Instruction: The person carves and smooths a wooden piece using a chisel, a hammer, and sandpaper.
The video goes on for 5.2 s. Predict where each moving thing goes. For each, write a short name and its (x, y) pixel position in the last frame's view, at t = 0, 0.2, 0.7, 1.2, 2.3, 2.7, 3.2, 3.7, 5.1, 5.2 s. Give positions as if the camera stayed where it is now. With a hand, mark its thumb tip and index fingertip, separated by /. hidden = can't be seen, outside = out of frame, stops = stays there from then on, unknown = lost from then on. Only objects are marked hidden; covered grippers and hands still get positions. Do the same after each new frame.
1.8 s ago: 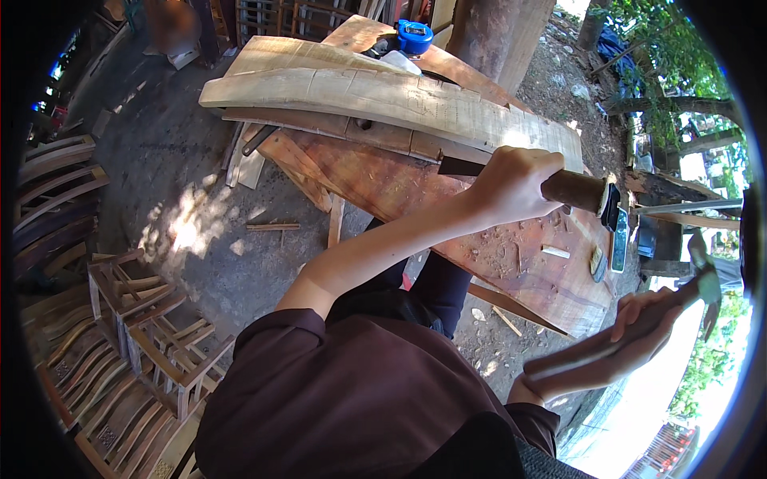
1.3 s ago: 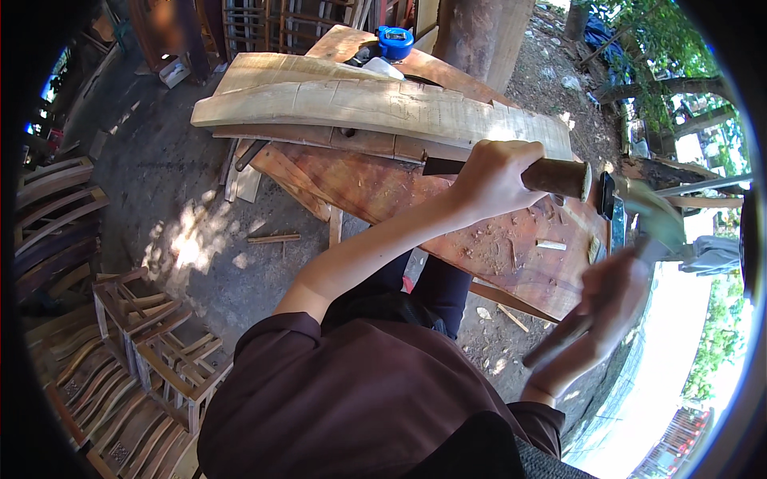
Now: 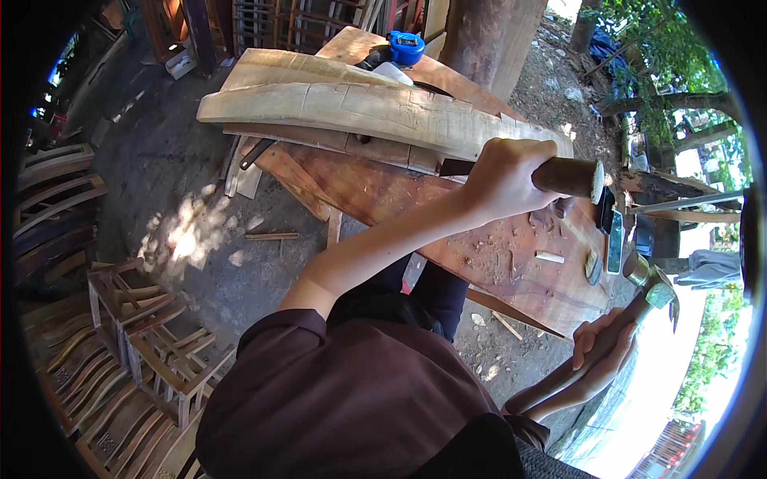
wood-handled chisel: (523, 174) (522, 179) (509, 172) (514, 168) (502, 166) (492, 174) (506, 256) (214, 260) (424, 192) (427, 195)
claw hammer: (605, 341) (606, 341) (604, 287) (628, 299) (617, 290) (611, 301) (581, 319) (511, 233) (562, 307) (561, 308)
left hand: (562, 186)/(546, 171) (560, 190)/(545, 178) (547, 185)/(535, 170) (550, 179)/(539, 165) (540, 178)/(529, 164) (532, 189)/(519, 176) (537, 274)/(528, 258) (164, 242)/(191, 253) (468, 177)/(453, 190) (470, 177)/(455, 190)
right hand: (638, 323)/(613, 315) (639, 323)/(614, 314) (631, 251)/(605, 255) (649, 255)/(630, 255) (664, 251)/(632, 244) (654, 271)/(623, 270) (595, 295)/(582, 297) (499, 226)/(500, 188) (542, 315)/(558, 295) (542, 317)/(558, 296)

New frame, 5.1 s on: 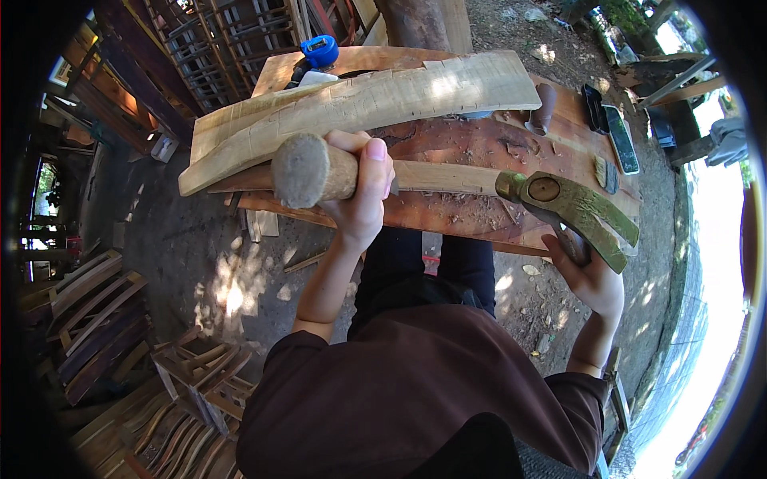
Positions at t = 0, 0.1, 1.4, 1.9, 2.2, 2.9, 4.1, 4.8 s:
wood-handled chisel: (338, 174) (341, 175) (485, 193) (475, 183) (477, 175) (468, 183) (279, 149) (303, 146)
claw hammer: (568, 230) (568, 231) (638, 277) (610, 275) (623, 265) (634, 265) (610, 276) (577, 78)
left hand: (373, 140)/(367, 158) (375, 139)/(369, 157) (525, 204)/(511, 183) (516, 188)/(505, 172) (514, 176)/(501, 165) (509, 190)/(495, 171) (282, 114)/(295, 139) (324, 113)/(316, 121)
right hand: (549, 246)/(558, 218) (551, 248)/(559, 219) (632, 255)/(646, 234) (609, 259)/(600, 255) (634, 232)/(630, 223) (644, 226)/(638, 207) (612, 242)/(606, 238) outside/(526, 40)

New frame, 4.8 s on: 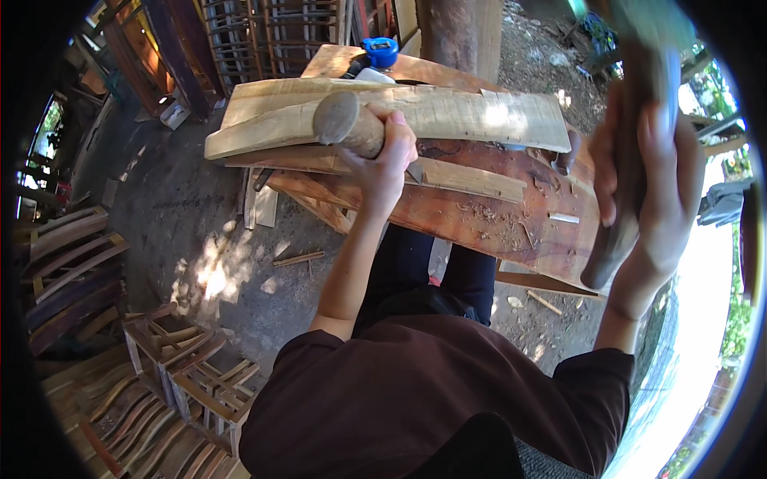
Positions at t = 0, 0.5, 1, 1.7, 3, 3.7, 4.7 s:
wood-handled chisel: (369, 137) (382, 130) (372, 142) (361, 155) (360, 127) (483, 200) (519, 178)
claw hammer: (635, 144) (528, 67) (456, 133) (536, 218) (538, 229) (537, 231) (587, 249)
narrow curved wooden piece with a hole: (383, 165) (383, 165) (383, 165) (414, 172) (390, 167) (393, 168) (385, 165)
left hand: (398, 111)/(387, 117) (415, 110)/(400, 114) (400, 114)/(384, 117) (337, 115)/(345, 140) (344, 86)/(347, 110) (516, 172)/(491, 189) (552, 175)/(540, 168)
right hand: (650, 95)/(602, 106) outside/(440, 37) (369, 127)/(371, 96) (511, 193)/(518, 184) (542, 189)/(521, 194) (544, 189)/(526, 196) (615, 199)/(589, 203)

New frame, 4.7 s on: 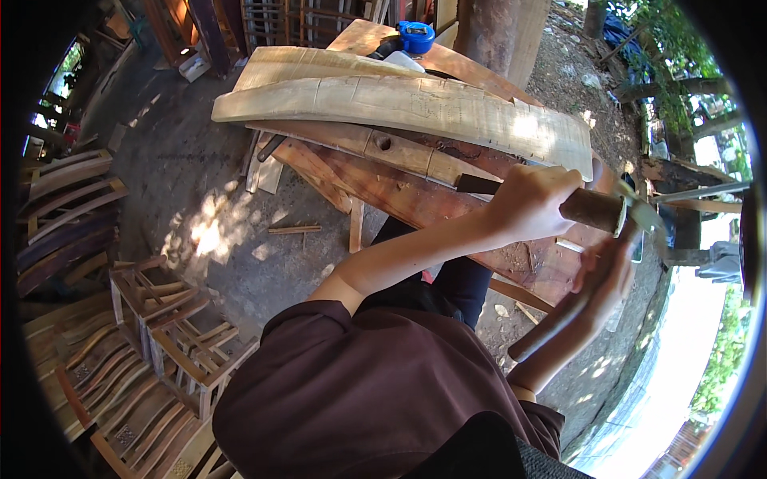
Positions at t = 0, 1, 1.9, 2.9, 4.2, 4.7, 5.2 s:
wood-handled chisel: (542, 200) (535, 190) (237, 239) (540, 301) (551, 309) (556, 312) (561, 315)
claw hammer: (590, 285) (619, 310) (594, 285) (621, 280) stops
narrow curved wooden piece with a hole: (405, 154) (405, 154) (405, 154) (405, 154) (435, 155) (437, 176) (437, 172)
left hand: (575, 204)/(565, 195) (566, 197)/(558, 187) (182, 231)/(217, 242) (504, 256)/(516, 210) (418, 184)/(422, 141) (422, 195)/(438, 156) (420, 189)/(436, 152)
right hand: (629, 243)/(603, 240) (654, 276)/(630, 270) (579, 260)/(599, 238) (522, 317)/(525, 297) (528, 315)/(535, 294) (532, 323)/(537, 300) (546, 331)/(541, 304)

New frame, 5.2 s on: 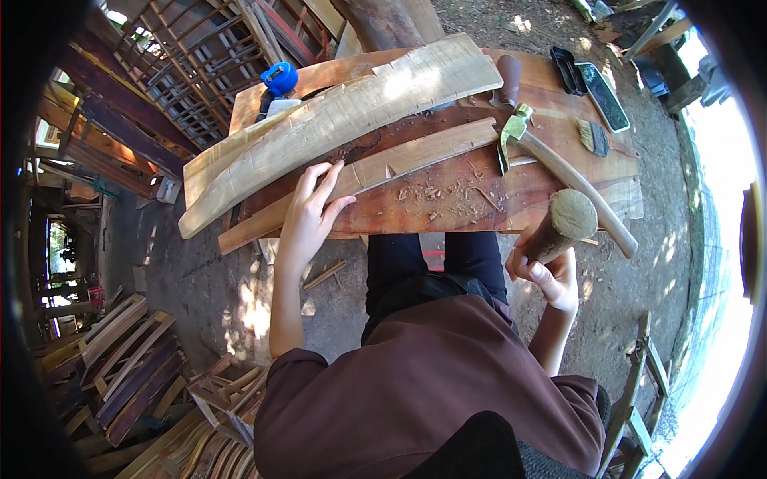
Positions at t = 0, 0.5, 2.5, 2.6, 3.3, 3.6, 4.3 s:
wood-handled chisel: (545, 242) (540, 234) (536, 176) (537, 177) (535, 156) (528, 149) (503, 241)
narrow curved wooden piece with a hole: (362, 175) (379, 175) (368, 173) (367, 172) (360, 190) (360, 190) (347, 194)
left hand: (350, 201)/(341, 163) (380, 194)/(372, 157) (378, 190)/(360, 156) (384, 191)/(365, 153) (590, 187)/(589, 165) (589, 176)/(587, 159) (542, 304)/(560, 277)
right hand: (531, 270)/(519, 242) (515, 251)/(537, 230) (540, 159)/(541, 164) (538, 161)/(541, 165) (544, 210)/(560, 177) (580, 189)/(589, 157) (486, 162)/(469, 132)

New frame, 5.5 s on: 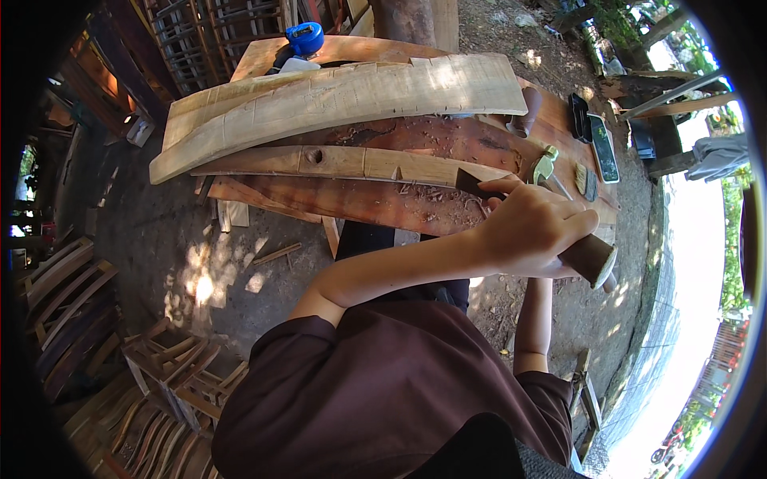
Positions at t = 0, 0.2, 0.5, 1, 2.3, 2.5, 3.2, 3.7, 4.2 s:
wood-handled chisel: (535, 225) (532, 216) (534, 209) (536, 203) (526, 214) (520, 206) (514, 192) (509, 181) (505, 155)
claw hammer: (570, 204) (570, 204) (570, 204) (576, 209) (610, 321) (622, 335) (594, 320) (594, 313) (588, 311)
left hand: (575, 258)/(578, 232) (577, 248)/(579, 222) (580, 244)/(582, 213) (590, 235)/(581, 204) (565, 245)/(575, 219) (567, 239)/(571, 214) (563, 218)/(556, 197) (564, 206)/(562, 188) (564, 179)/(551, 159)
right hand: (499, 223)/(493, 189) (504, 229)/(502, 200) (519, 238)/(522, 214) (570, 228)/(578, 209) (625, 326)/(619, 302) (644, 345)/(635, 312) (618, 312)/(606, 295) (622, 305)/(603, 290) (614, 304)/(595, 288)

